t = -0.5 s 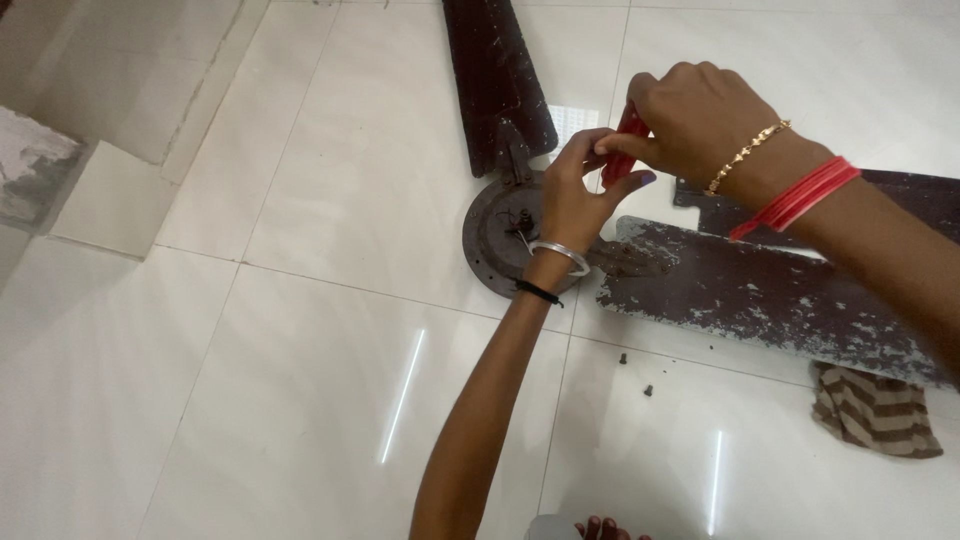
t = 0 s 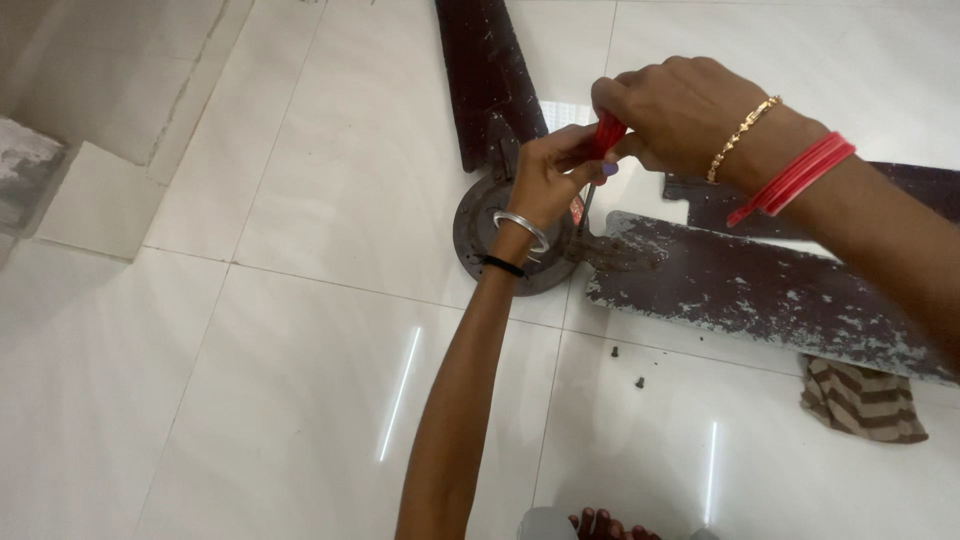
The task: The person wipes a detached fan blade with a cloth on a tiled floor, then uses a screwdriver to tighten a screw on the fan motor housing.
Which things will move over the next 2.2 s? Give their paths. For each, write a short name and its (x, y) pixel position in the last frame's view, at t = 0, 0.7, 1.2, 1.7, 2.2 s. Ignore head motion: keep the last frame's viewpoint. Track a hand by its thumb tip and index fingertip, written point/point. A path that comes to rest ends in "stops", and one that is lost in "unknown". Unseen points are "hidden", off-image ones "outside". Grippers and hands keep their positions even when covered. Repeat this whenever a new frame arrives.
red-handled screwdriver: (598, 162) (597, 183) (566, 172) (584, 135) (584, 152)
left hand: (612, 165)/(610, 131) (589, 208)/(567, 142) (532, 209)/(513, 173) (521, 204)/(504, 179) (518, 203)/(498, 180)
right hand: (629, 145)/(625, 115) (622, 165)/(629, 128) (543, 160)/(546, 143) (562, 90)/(585, 119) (566, 119)/(583, 139)

